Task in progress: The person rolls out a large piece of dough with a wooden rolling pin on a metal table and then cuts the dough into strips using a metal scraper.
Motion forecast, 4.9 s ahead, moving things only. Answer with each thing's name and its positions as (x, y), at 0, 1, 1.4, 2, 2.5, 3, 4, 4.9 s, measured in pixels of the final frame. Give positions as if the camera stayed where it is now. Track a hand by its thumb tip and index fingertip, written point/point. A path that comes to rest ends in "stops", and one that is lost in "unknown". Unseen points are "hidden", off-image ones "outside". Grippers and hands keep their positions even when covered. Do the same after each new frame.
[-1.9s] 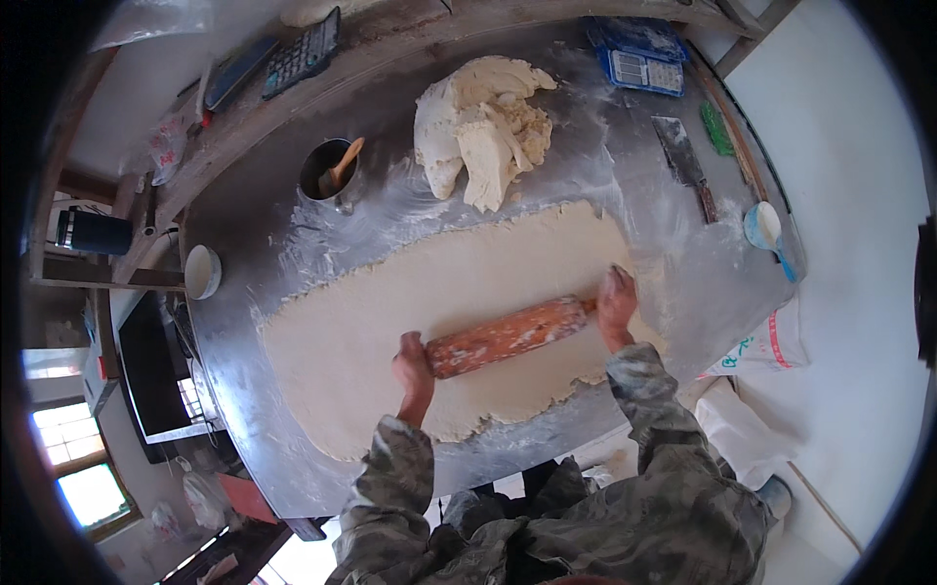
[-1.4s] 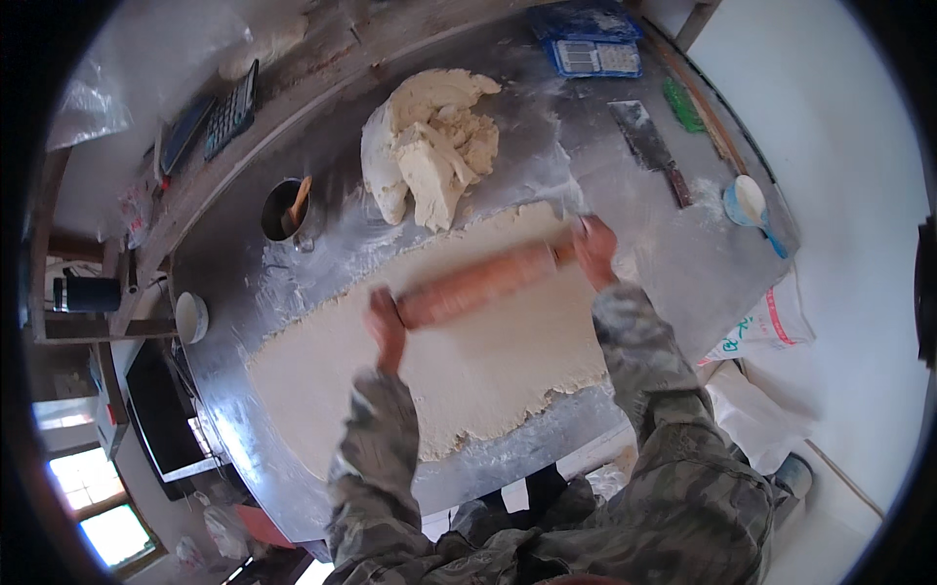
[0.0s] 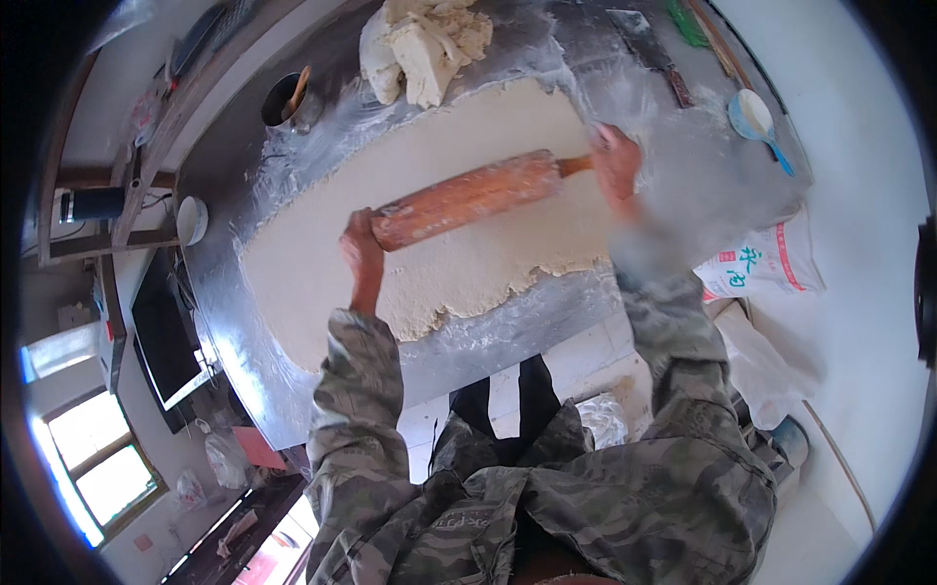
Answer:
wooden rolling pin: (467, 199) (416, 335) (381, 331) (540, 226) (583, 214) (618, 111) stops
rolled-out dough sheet: (427, 241) (427, 241) (427, 241) (427, 241) (427, 241) (427, 241) (406, 234) (414, 251)
left hand: (365, 224)/(374, 226) (334, 295)/(337, 301) (327, 241)/(327, 246) (515, 133)/(507, 132) (423, 197)/(427, 194) (335, 376)/(340, 375) (317, 351)/(329, 333) (341, 373)/(343, 360)
right hand: (589, 142)/(588, 132) (535, 324)/(540, 315) (448, 404)/(458, 392) (580, 325)/(588, 314) (615, 313)/(619, 316) (657, 196)/(668, 185) (501, 282)/(503, 288) (505, 312)/(497, 302)

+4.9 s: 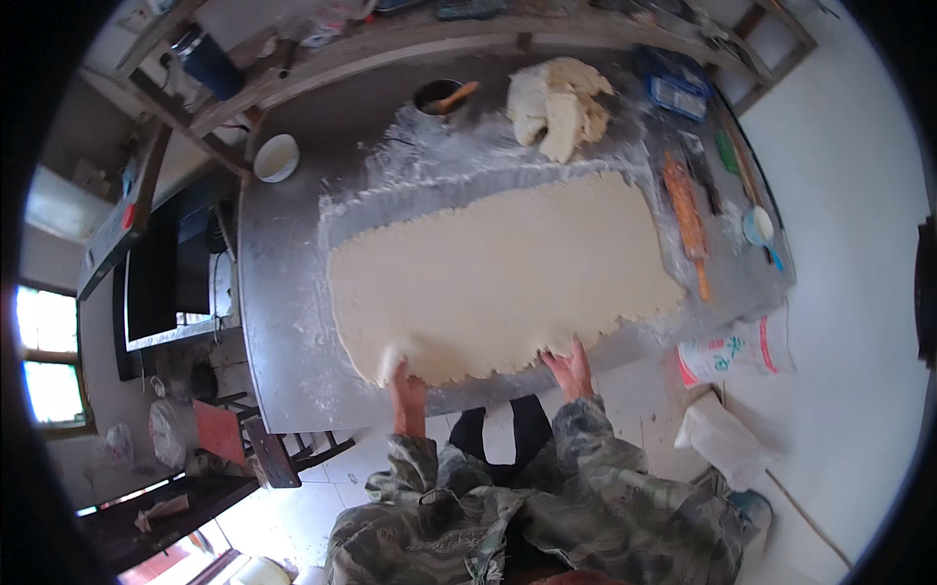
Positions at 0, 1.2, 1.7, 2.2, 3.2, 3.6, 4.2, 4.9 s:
metal cleaver with wooden handle: (700, 168) (700, 168) (700, 168) (707, 172) (456, 369) (426, 367) (373, 360) (336, 304)
left hand: (409, 359)/(413, 349) (557, 347)/(554, 339) (506, 381)/(511, 378) (466, 387)/(455, 386) (425, 431)/(423, 423) (416, 430)/(415, 422) (373, 365)/(371, 368) (380, 344)/(382, 350)
right hand: (582, 340)/(571, 334) (656, 297)/(661, 286) (714, 222)/(723, 222) (729, 205)/(726, 199) (510, 367)/(504, 361) (464, 372)/(462, 364) (416, 339)/(403, 333) (333, 272)/(332, 277)

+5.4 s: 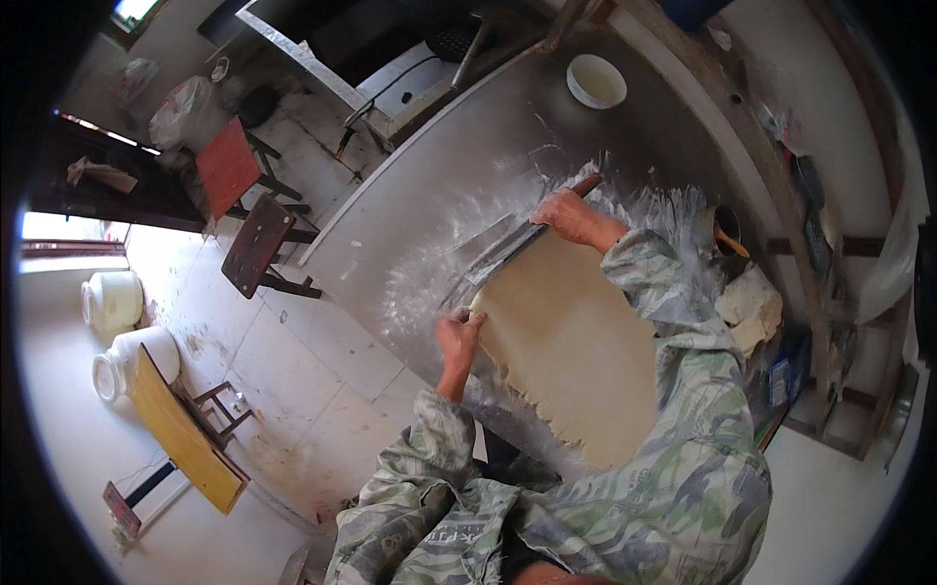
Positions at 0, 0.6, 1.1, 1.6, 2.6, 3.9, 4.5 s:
rolled-out dough sheet: (578, 348) (583, 347) (580, 339) (576, 348) (574, 360) (582, 371) (582, 368)
metal cleaver with wooden handle: (512, 246) (545, 249) (584, 211) (599, 243) (635, 308) (680, 359) (693, 374)
left hand: (480, 315)/(476, 313) (475, 318)/(470, 315) (466, 312)/(458, 304) (501, 286)/(499, 270) (568, 381)/(584, 344) (612, 422)/(633, 390) (623, 437)/(644, 407)
right hand: (549, 225)/(543, 228) (586, 226)/(572, 224) (617, 225)/(607, 216) (630, 267)/(624, 256) (656, 331)/(653, 325) (692, 380)/(691, 371) (700, 397)/(700, 386)

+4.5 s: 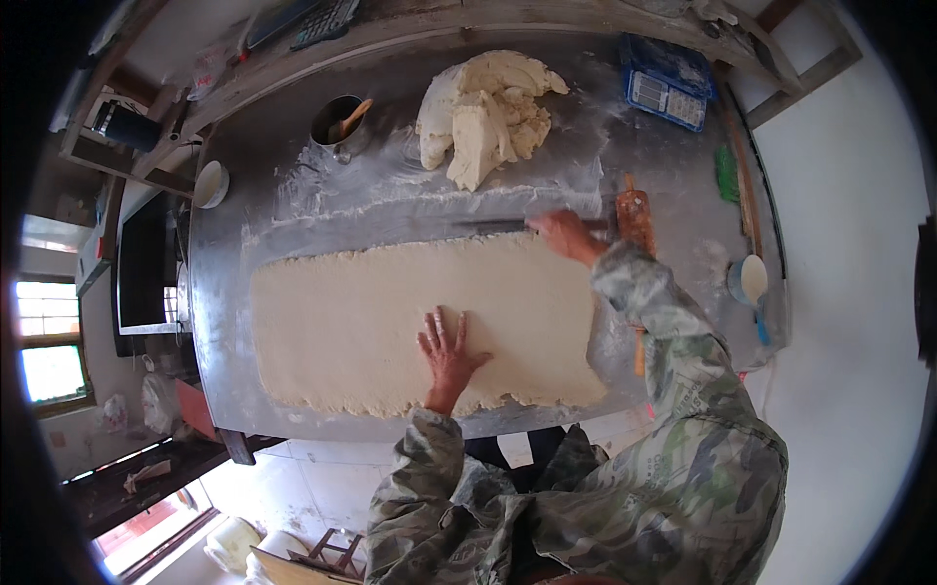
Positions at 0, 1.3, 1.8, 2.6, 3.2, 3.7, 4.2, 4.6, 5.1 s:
rolled-out dough sheet: (429, 322) (416, 306) stops
metal cleaver with wooden handle: (505, 224) (539, 425) (491, 405) (461, 438) (398, 410) (348, 383) (347, 400) (397, 394) (390, 398)
left hand: (490, 356)/(465, 314) (422, 407)/(405, 397) (384, 427)/(374, 417) (355, 453)/(346, 445) (341, 457)/(333, 449) (336, 459)/(329, 453) (336, 428)/(331, 427) (335, 426)/(333, 424) (313, 390)/(313, 383)
right hand: (547, 232)/(533, 224) (558, 424)/(554, 420) (518, 411)/(521, 410) (466, 418)/(473, 412) (419, 406)/(426, 403) (379, 391)/(387, 383) (377, 407)/(389, 398) (425, 412)/(442, 406) (421, 419)/(439, 413)

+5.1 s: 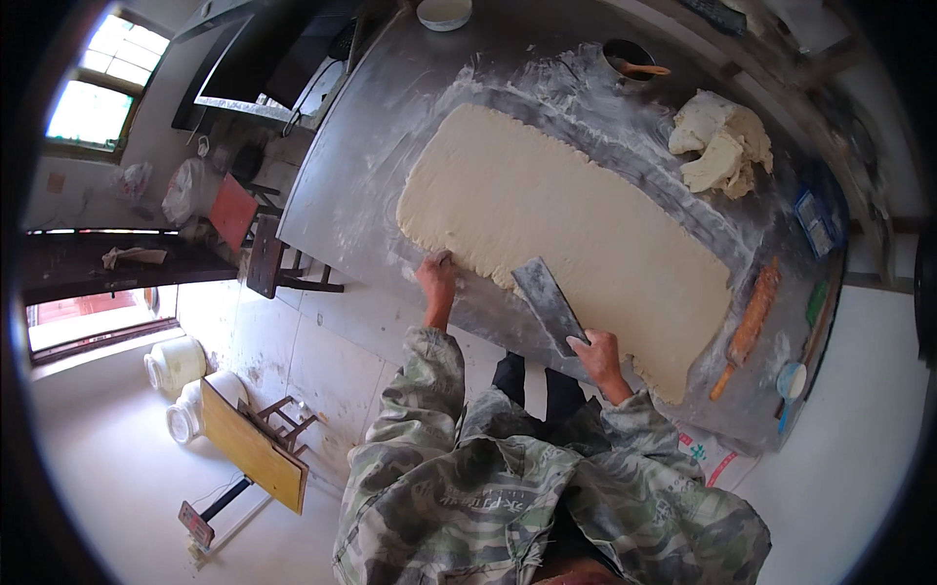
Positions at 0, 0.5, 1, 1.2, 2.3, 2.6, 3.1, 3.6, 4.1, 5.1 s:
wooden rolling pin: (756, 313) (756, 313) (756, 313) (756, 313) (656, 287) (475, 269) (459, 246) (458, 243) (481, 205) (460, 207)
metal cleaver with wooden handle: (552, 307) (632, 317) (769, 365) (766, 365) (757, 364) stops
left hand: (447, 258)/(449, 251) (450, 257)/(451, 243) (470, 270)/(466, 257) (482, 282)/(477, 270) (453, 203)/(463, 204) (427, 184)/(428, 194) (408, 184)/(408, 168) (406, 183)/(406, 165) (414, 151)/(412, 130) (403, 154)/(406, 152)
right hand: (571, 340)/(585, 343) (639, 349)/(636, 348) (764, 379)/(754, 378) (762, 376)/(753, 375) (658, 374)/(665, 373) (551, 334)/(558, 329) (549, 296)/(560, 282) (556, 284)/(568, 270) (572, 252)/(585, 241) (556, 251)/(567, 242)

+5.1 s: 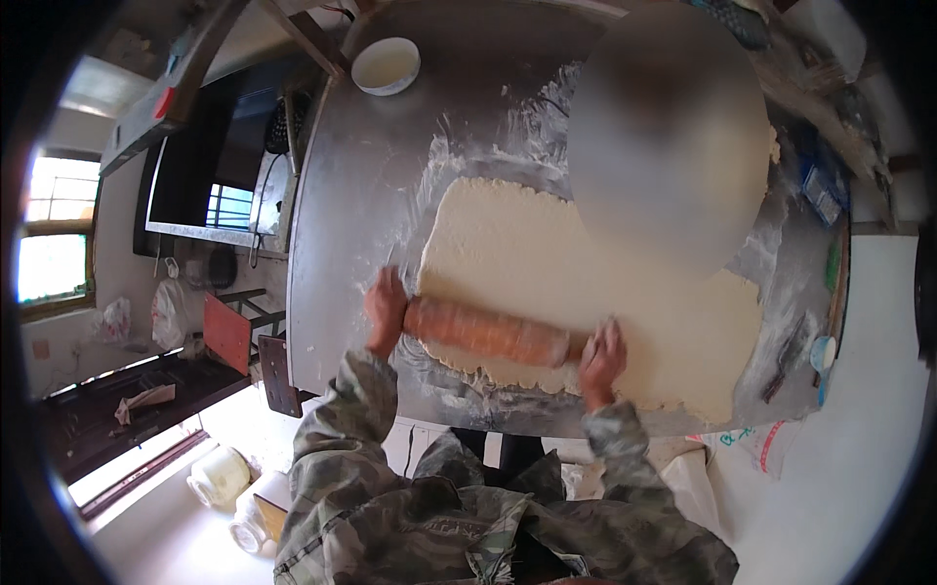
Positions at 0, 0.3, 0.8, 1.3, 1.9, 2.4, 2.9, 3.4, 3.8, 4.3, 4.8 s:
wooden rolling pin: (486, 332) (499, 306) (503, 252) (484, 322) (521, 339) (601, 377) (609, 379) (634, 313) (633, 325) (677, 406) (683, 393)
left hand: (394, 269)/(395, 263) (406, 253)/(409, 247) (416, 210)/(414, 209) (398, 285)/(395, 279) (432, 283)/(436, 280) (526, 317)/(525, 313) (529, 319)/(530, 316) (562, 251)/(559, 247) (560, 260)/(559, 259) (611, 349)/(609, 347) (625, 343)/(623, 341)
right hand: (594, 335)/(603, 321) (605, 308)/(613, 295) (616, 260)/(620, 252) (592, 334)/(600, 320) (641, 346)/(646, 335) (677, 382)/(683, 372) (680, 387)/(689, 374) (708, 337)/(715, 329) (706, 343)/(714, 336) (733, 400)/(739, 393) (731, 398)/(734, 391)

